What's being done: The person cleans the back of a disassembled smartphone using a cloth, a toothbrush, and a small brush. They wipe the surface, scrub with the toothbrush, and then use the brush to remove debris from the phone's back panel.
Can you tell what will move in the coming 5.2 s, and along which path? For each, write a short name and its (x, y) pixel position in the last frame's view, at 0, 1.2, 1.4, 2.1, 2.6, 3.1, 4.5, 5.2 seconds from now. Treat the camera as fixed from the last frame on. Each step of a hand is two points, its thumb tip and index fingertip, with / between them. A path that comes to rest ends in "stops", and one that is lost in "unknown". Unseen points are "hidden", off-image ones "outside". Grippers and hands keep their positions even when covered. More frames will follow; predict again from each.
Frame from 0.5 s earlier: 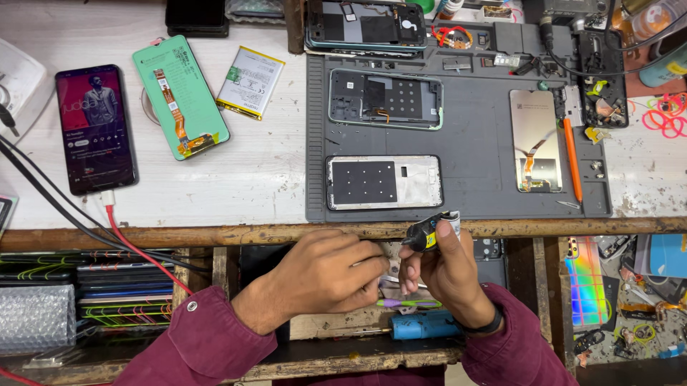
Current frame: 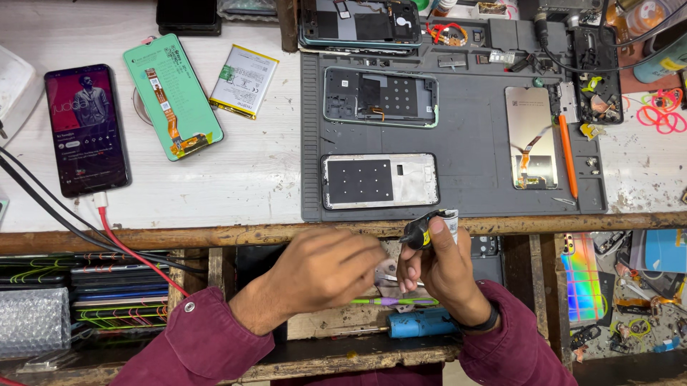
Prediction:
crumpled black glue tube: (428, 229) (377, 249) (382, 253) (386, 269) (386, 270) (386, 269) (361, 189) (357, 191)
left hand: (376, 265)/(376, 257) (382, 269)/(378, 217) (389, 279)/(385, 227) (389, 299)/(403, 246) (388, 306)/(405, 247) (391, 304)/(403, 245) (300, 186)/(298, 175) (297, 195)/(301, 177)
right hand: (444, 224)/(413, 255) (393, 240)/(399, 233) (392, 252)/(393, 244) (402, 275)/(388, 289) (404, 276)/(391, 289) (407, 274)/(394, 297) (351, 198)/(360, 177) (346, 198)/(357, 180)

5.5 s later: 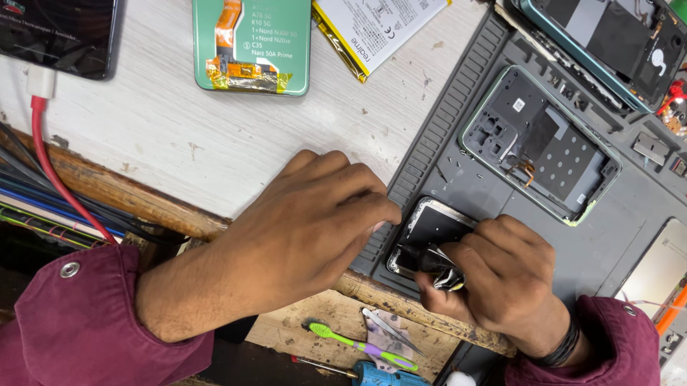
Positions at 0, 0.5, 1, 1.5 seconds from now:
right hand: (418, 266)/(449, 250) (420, 267)/(450, 252) (418, 271)/(449, 257) (415, 274)/(447, 263)

